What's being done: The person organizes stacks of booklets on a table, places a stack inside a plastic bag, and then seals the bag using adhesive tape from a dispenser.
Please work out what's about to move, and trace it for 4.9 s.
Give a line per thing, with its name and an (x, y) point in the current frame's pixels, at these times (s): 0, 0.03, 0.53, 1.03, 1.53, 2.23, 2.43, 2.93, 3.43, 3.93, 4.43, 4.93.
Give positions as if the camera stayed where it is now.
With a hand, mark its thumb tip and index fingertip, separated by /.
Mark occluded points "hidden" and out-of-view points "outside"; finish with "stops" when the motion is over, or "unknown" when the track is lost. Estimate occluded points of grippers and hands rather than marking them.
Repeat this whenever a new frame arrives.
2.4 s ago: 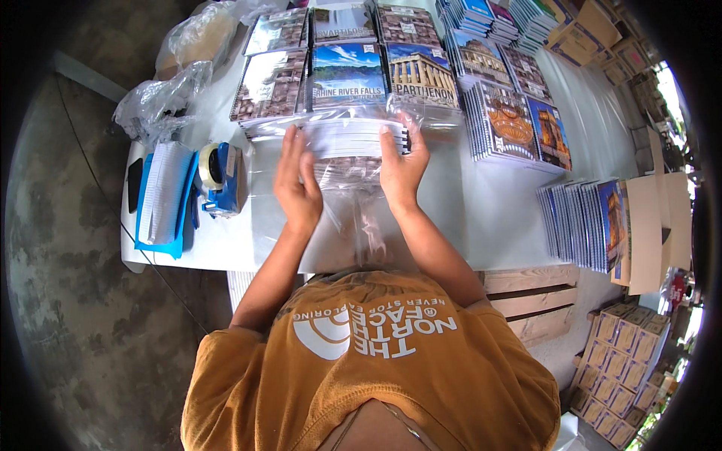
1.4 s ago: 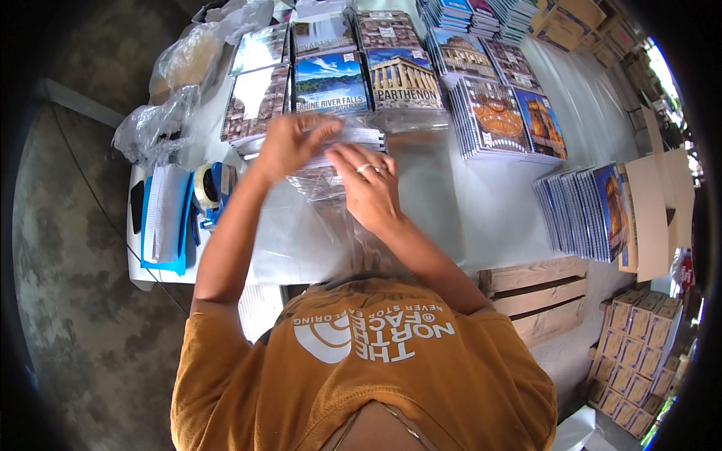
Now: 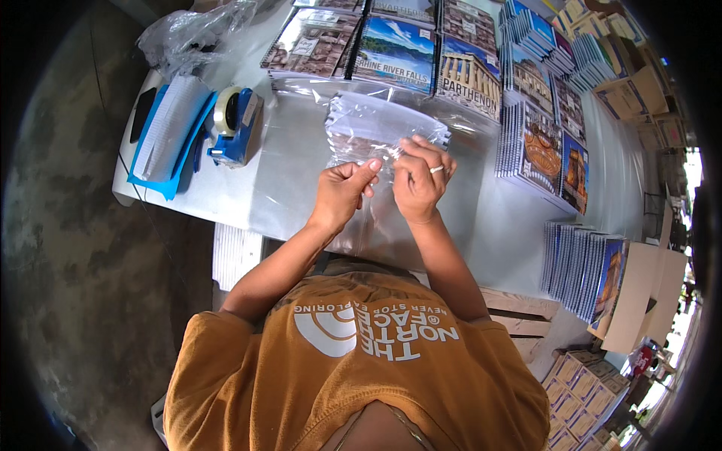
plastic-wrapped bundle of spiral notebooks: (384, 130) (385, 133) (386, 137) (375, 154) (376, 133) (386, 129) (387, 128) (385, 126) (386, 126) (382, 130) (389, 129) (382, 133)
left hand: (374, 157)/(370, 184) (379, 162)/(373, 187) (422, 231)/(421, 237) (356, 121)/(345, 127) (265, 56)/(263, 28) (346, 129)/(326, 100) (359, 145)/(357, 120) (343, 122)/(319, 91) (403, 164)/(392, 119) (343, 57)/(341, 19) (387, 126)/(394, 112) (357, 164)/(374, 157)
right hand: (400, 156)/(393, 155) (401, 156)/(393, 152) (364, 143)/(374, 95) (396, 147)/(404, 137) (390, 165)/(433, 107) (409, 114)/(442, 110) (413, 113)/(443, 107) (362, 166)/(365, 129) (419, 142)/(449, 118) (372, 158)/(376, 127) (385, 152)/(378, 134) (393, 151)/(387, 146)

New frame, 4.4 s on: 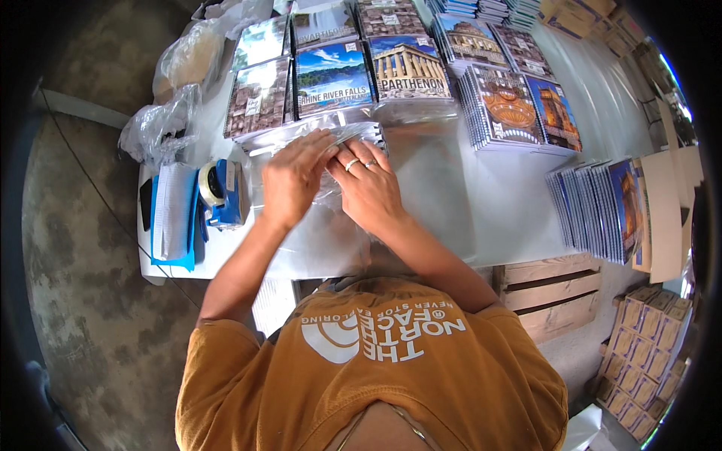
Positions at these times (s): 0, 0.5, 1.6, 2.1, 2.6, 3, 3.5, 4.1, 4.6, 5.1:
plastic-wrapped bundle of spiral notebooks: (333, 154) (328, 161) (327, 156) (328, 166) (571, 185) (641, 211) stops
spiral notebook with orange monument cover: (554, 113) (554, 113) (554, 113) (554, 113) (554, 113) (554, 113) (554, 113) (557, 106) (595, 151) (367, 177)
Hagia Sophia spiral notebook: (508, 104) (508, 104) (508, 104) (508, 104) (508, 104) (508, 104) (508, 104) (520, 97) (484, 78) (247, 116)
left hand: (329, 153)/(330, 138) (320, 195)/(327, 185) (322, 177)/(335, 205) (311, 209)/(291, 206) (493, 155)/(535, 111) (607, 191)/(630, 185) (594, 153)/(599, 131) (549, 135)/(548, 129) (453, 75)/(455, 81) (176, 238)/(179, 200)
right hand: (343, 174)/(330, 162) (348, 171)/(336, 170) (349, 173)/(345, 175) (330, 182)/(316, 151) (598, 238)/(631, 199) (626, 268)/(646, 253) (631, 282)/(644, 296) (575, 140)/(563, 123) (604, 187)/(609, 173) (387, 181)/(383, 173)

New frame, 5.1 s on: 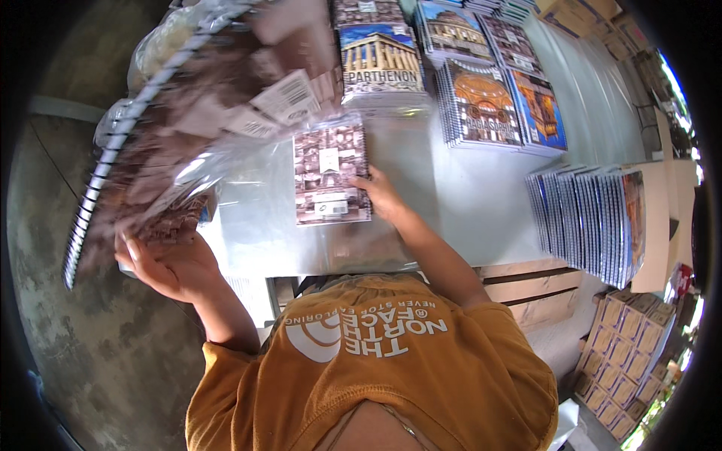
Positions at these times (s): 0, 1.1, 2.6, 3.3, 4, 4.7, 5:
spiral notebook with orange monument cover: (332, 173) (347, 151) hidden hidden hidden hidden hidden
Hagia Sophia spiral notebook: (197, 124) (316, 174) (325, 154) hidden hidden hidden hidden
spiral notebook with domed building cover: (368, 11) hidden outside (298, 180) (300, 181) hidden hidden
spiral notebook with sepia collage cover: (513, 45) (513, 45) (563, 21) (347, 177) hidden hidden hidden
Svartifoss waterfall spiral notebook: hidden hidden hidden (286, 8) outside (298, 187) (296, 183)
spiral notebook with blue-sky building cover: (457, 30) (457, 30) (457, 30) (457, 30) outside (342, 183) (343, 185)
left hand: (131, 259)/(130, 223) (269, 198)/(261, 193) outside (295, 223)/(293, 191) outside/(255, 1) (281, 208)/(264, 217) (222, 71)/(208, 80)
right hand: (350, 178)/(347, 168) (349, 184)/(341, 181) (560, 30)/(573, 26) (389, 120)/(372, 106) outside (349, 189)/(363, 175) (377, 67)/(391, 56)

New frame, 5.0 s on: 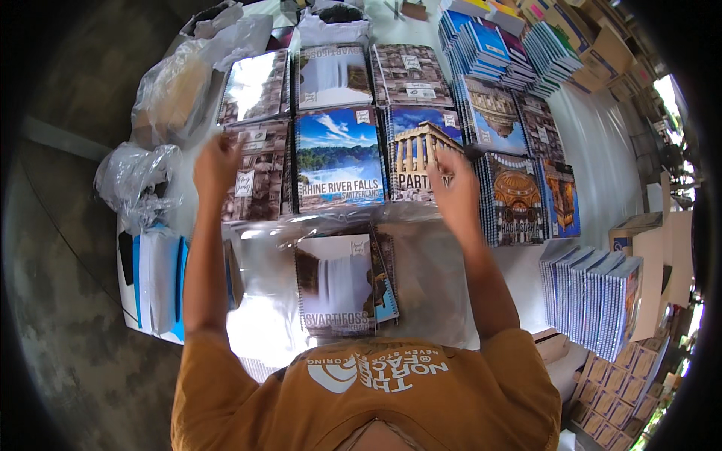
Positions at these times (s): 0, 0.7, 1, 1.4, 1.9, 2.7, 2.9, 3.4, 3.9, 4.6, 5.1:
Parthenon spiral notebook: (424, 154) (438, 99) (358, 281) hidden hidden hidden hidden hidden hidden hidden hidden
St. Basil's Cathedral spiral notebook: (255, 171) (103, 292) (306, 306) (340, 287) (340, 287) hidden hidden hidden hidden hidden hidden
Rhine River Falls spiral notebook: (337, 158) (337, 158) (337, 158) (338, 153) (320, 100) (396, 283) (393, 294) hidden hidden hidden hidden
spiral notebook with sepia collage cover: hidden (247, 192) (247, 192) (252, 178) (130, 218) (348, 305) hidden hidden hidden hidden hidden
stack of spiral notebooks with sepia top cover: hidden hidden hidden hidden hidden hidden (349, 281) (367, 318) (366, 284) (353, 270) (353, 270)
clear plastic wrapping sheet: hidden hidden hidden hidden hidden (375, 354) (375, 354) (375, 354) (375, 354) (362, 328) (369, 327)
left hand: (246, 140)/(227, 146) (118, 272)/(106, 247) (275, 296)/(284, 284) (234, 168)/(202, 160) (132, 219)/(123, 214) (328, 287)/(314, 276) (336, 292)/(321, 273) (348, 353)/(312, 284) (351, 319)/(339, 296) (277, 281)/(261, 275) (253, 266)/(252, 270)
right hand: (427, 169)/(439, 154) (462, 123)/(452, 105) (388, 271)/(371, 277) (310, 163)/(338, 134) (346, 138)/(341, 116) (374, 258)/(377, 246) (364, 276)/(366, 253) (383, 348)/(407, 284) (375, 317)/(392, 277) (441, 279)/(451, 269) (453, 269)/(455, 270)

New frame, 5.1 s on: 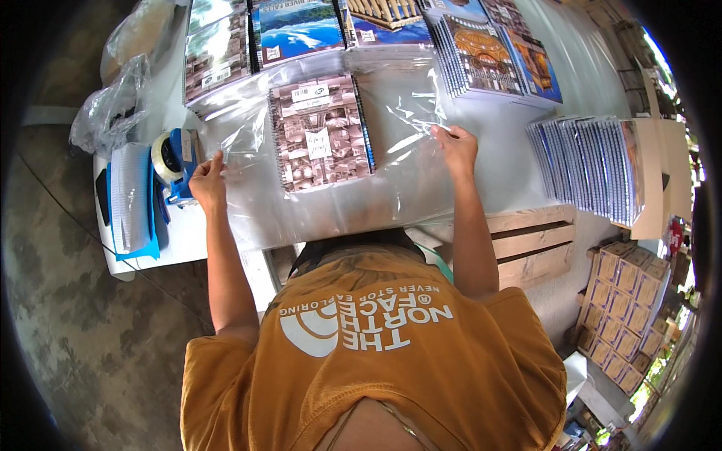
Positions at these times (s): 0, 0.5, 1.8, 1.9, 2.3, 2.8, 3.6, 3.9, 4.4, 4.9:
stack of spiral notebooks with sepia top cover: (322, 133) (322, 133) (318, 142) (317, 146) (324, 147) (329, 147) (321, 148) (325, 146) stops
clear plastic wrapping sheet: (333, 152) (322, 153) (322, 147) (322, 147) (327, 140) (344, 130) (321, 135) (311, 145) (297, 166) (288, 170)
left hand: (220, 153)/(220, 161) (221, 153)/(218, 159) (326, 162)/(323, 155) (331, 168)/(329, 155) (263, 103)/(258, 87) (304, 126)/(300, 129) (314, 145)/(300, 116) (323, 149)/(312, 111) (179, 185)/(168, 184) (189, 221)/(195, 223)
right hand: (432, 129)/(434, 133) (434, 132)/(439, 132) (339, 146)/(336, 148) (335, 152)/(333, 153) (316, 158)/(325, 159) (318, 158)/(326, 160) (329, 151)/(328, 156) (319, 159)/(325, 155) (332, 166)/(333, 169) (337, 160)/(315, 115)

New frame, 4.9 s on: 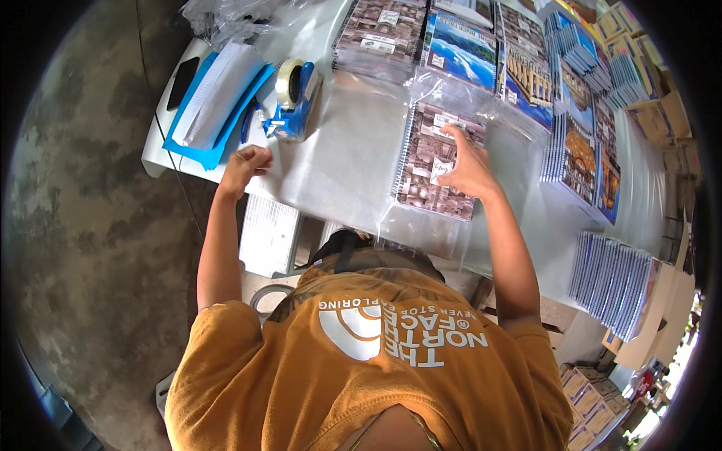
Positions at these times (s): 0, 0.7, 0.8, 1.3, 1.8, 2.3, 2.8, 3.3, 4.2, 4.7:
stack of spiral notebooks with sepia top cover: (440, 161) (436, 160) (432, 160) (478, 155) (463, 149) (463, 145) (462, 134) (475, 136) (463, 136) (465, 125)
clear plastic wrapping sheet: (438, 166) (435, 163) (432, 163) (478, 155) (462, 152) (462, 148) (462, 137) (474, 138) (462, 144) (461, 131)
left hand: (267, 152)/(270, 158) (414, 119)/(394, 108) (415, 137)/(397, 125) (433, 97)/(444, 88) (437, 170)/(395, 99) (456, 152)/(410, 98) (421, 144)/(423, 118) (489, 151)/(452, 90) (293, 98)/(283, 77) (261, 143)/(271, 144)
right hand: (442, 179)/(444, 132) (445, 160)/(487, 132) (455, 154)/(479, 144) (518, 135)/(517, 141) (468, 178)/(519, 136) (555, 121)/(578, 107) (489, 129)/(512, 115) (456, 167)/(459, 134) (468, 162)/(470, 163) (472, 148)/(472, 152)

